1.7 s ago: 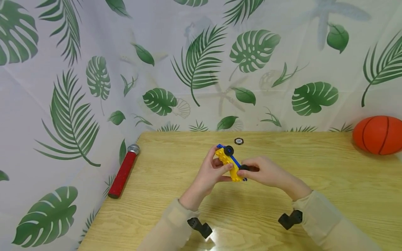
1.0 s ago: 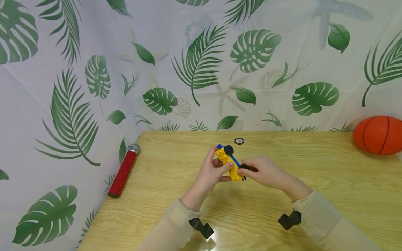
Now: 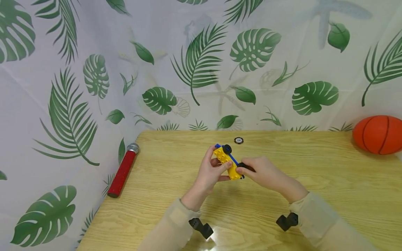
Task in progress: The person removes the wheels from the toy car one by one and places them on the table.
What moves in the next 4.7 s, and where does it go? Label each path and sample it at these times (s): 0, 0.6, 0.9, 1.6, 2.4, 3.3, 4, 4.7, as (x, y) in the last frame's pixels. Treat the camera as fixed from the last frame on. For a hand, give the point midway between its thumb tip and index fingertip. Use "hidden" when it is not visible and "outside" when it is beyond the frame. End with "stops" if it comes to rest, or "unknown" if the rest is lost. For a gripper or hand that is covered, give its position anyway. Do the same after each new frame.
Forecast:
black toy wheel: (242, 166) (250, 163) (257, 160) (280, 159) (292, 169) stops
right hand: (242, 168) (253, 162) (260, 160) (280, 158) (293, 166) (291, 169) (291, 169) (278, 155)

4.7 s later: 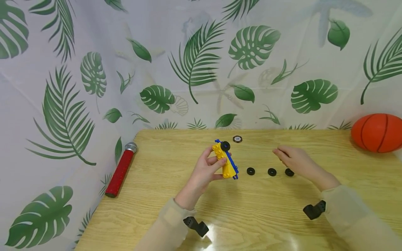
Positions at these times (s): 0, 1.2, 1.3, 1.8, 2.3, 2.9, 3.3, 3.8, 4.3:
yellow and blue toy car: (225, 160) (234, 169) (234, 169) (234, 171) (235, 170) (226, 164) stops
black toy wheel: (225, 146) (237, 157) (239, 157) (242, 160) (242, 158) (244, 152) (250, 151) (256, 151) (271, 149)
left hand: (228, 149) (236, 155) (237, 155) (239, 157) (239, 157) (229, 151) stops
right hand: (277, 154) (243, 159) (242, 160) (241, 162) (242, 161) (246, 156) (251, 155) (256, 156) (270, 154)

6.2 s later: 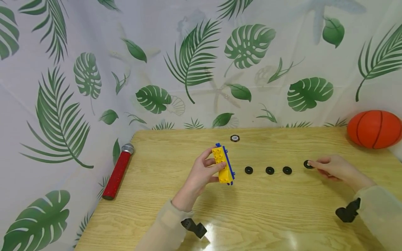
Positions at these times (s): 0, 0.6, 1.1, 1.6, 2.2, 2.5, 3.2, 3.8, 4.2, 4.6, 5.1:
yellow and blue toy car: (223, 165) (222, 164) (223, 164) (223, 163) (223, 163) (221, 163) (227, 164) (233, 168) (233, 168) (238, 173) (238, 182)
left hand: (226, 152) (226, 151) (226, 152) (226, 153) (225, 152) (224, 152) (231, 156) (237, 161) (234, 160) (231, 167) (232, 177)
right hand: (308, 164) (305, 169) (306, 171) (304, 160) (283, 140) (277, 139) (261, 146) (245, 158) (247, 162) (251, 168) (251, 179)

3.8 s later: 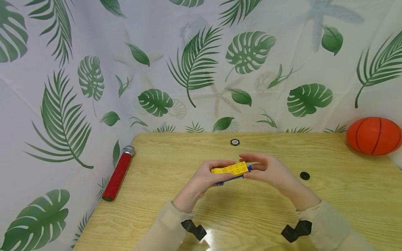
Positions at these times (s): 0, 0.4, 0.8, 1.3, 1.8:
yellow and blue toy car: (232, 171) (232, 172) (237, 176) (237, 186) (238, 191)
left hand: (237, 164) (234, 163) (231, 170) (232, 180) (233, 185)
right hand: (244, 161) (246, 166) (250, 172) (250, 183) (251, 187)

